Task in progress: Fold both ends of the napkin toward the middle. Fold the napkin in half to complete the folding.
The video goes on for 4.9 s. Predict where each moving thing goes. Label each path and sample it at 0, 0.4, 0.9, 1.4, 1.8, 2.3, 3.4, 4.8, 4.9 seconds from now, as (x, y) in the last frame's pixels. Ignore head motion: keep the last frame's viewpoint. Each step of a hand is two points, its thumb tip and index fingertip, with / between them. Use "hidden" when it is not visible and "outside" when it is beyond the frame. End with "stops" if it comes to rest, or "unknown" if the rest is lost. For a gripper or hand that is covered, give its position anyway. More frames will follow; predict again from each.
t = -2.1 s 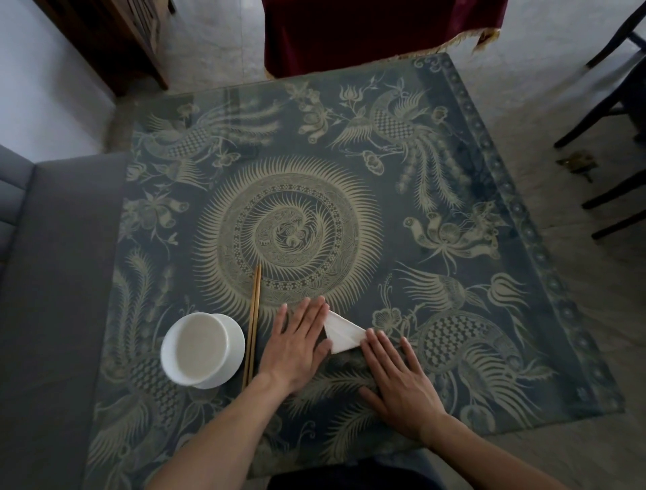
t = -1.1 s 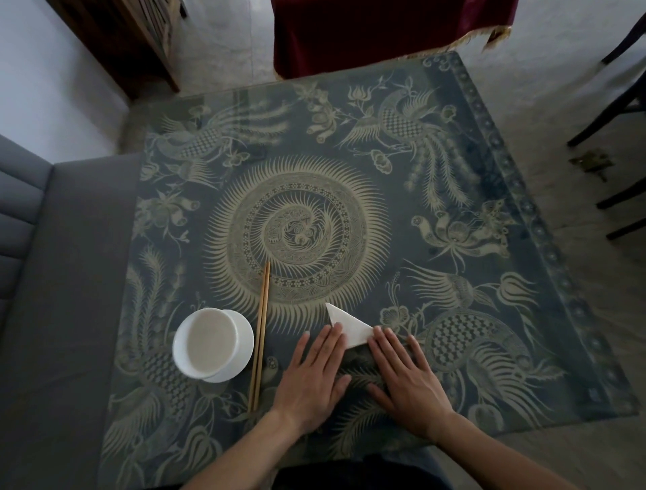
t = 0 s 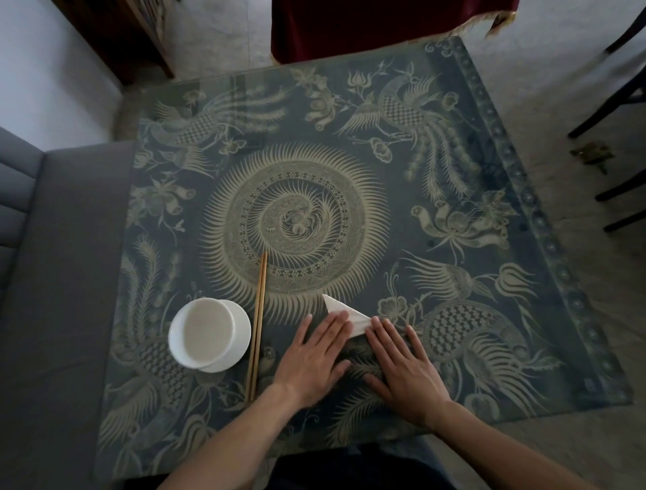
left hand: (346, 357)/(343, 319) (345, 346)/(339, 307) (342, 320)/(339, 302) (349, 318)/(328, 307) (346, 327)/(332, 309) (342, 327)/(334, 295) (355, 329)/(340, 302) (340, 337)/(342, 339) (342, 339)/(343, 339)
right hand: (366, 374)/(373, 329) (365, 373)/(373, 328) (367, 370)/(371, 328) (368, 371)/(366, 336) (370, 371)/(367, 339) (370, 371)/(366, 339) (368, 360)/(362, 325) (369, 349)/(371, 340) (367, 353)/(370, 337)

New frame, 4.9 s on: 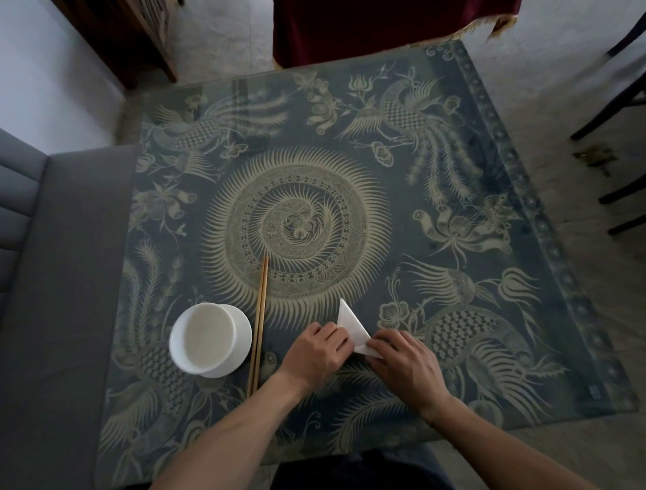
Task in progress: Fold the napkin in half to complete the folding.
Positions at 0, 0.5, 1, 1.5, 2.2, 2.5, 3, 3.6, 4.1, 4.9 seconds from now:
white paper napkin: (352, 328) (360, 327) (363, 331) (363, 341) stops
left hand: (344, 344)/(345, 345) (354, 330)/(351, 321) (346, 323)/(345, 322) (341, 328)/(343, 326) (351, 337)/(344, 329) (353, 345)/(343, 328) (354, 376)/(355, 340) (361, 379)/(359, 334) (351, 369)/(341, 331) (356, 376)/(355, 335)
right hand: (369, 359)/(372, 343) (372, 328)/(376, 329) (365, 327)/(368, 322) (371, 331)/(370, 328) (369, 347)/(372, 335) (364, 363)/(373, 337) (369, 380)/(369, 341) (375, 388)/(368, 344) (375, 390)/(368, 348) (381, 403)/(360, 365)

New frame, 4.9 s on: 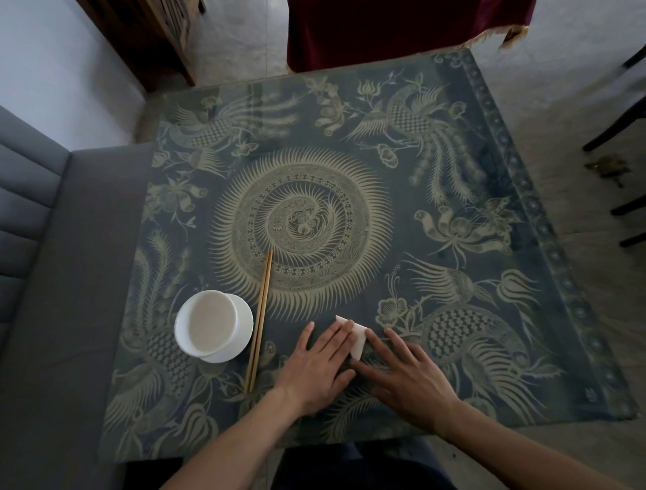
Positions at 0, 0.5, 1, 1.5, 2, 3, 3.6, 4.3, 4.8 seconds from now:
white paper napkin: (356, 336) (355, 337) (354, 334) (353, 336) (356, 338) (312, 321) (300, 314) (282, 307) (279, 310)
left hand: (352, 367)/(352, 328) (356, 366)/(348, 324) (341, 358)/(336, 322) (339, 356)/(338, 320) (351, 327)/(350, 306) (296, 318)/(302, 311) (284, 310)/(291, 311) (284, 335)/(285, 316) (285, 351)/(284, 324)
right hand: (375, 396)/(357, 357) (364, 383)/(364, 337) (371, 385)/(360, 344) (371, 392)/(354, 353) (367, 370)/(363, 347) (311, 303)/(308, 320) (298, 314)/(295, 313) (292, 312)/(287, 310) (287, 308)/(289, 303)

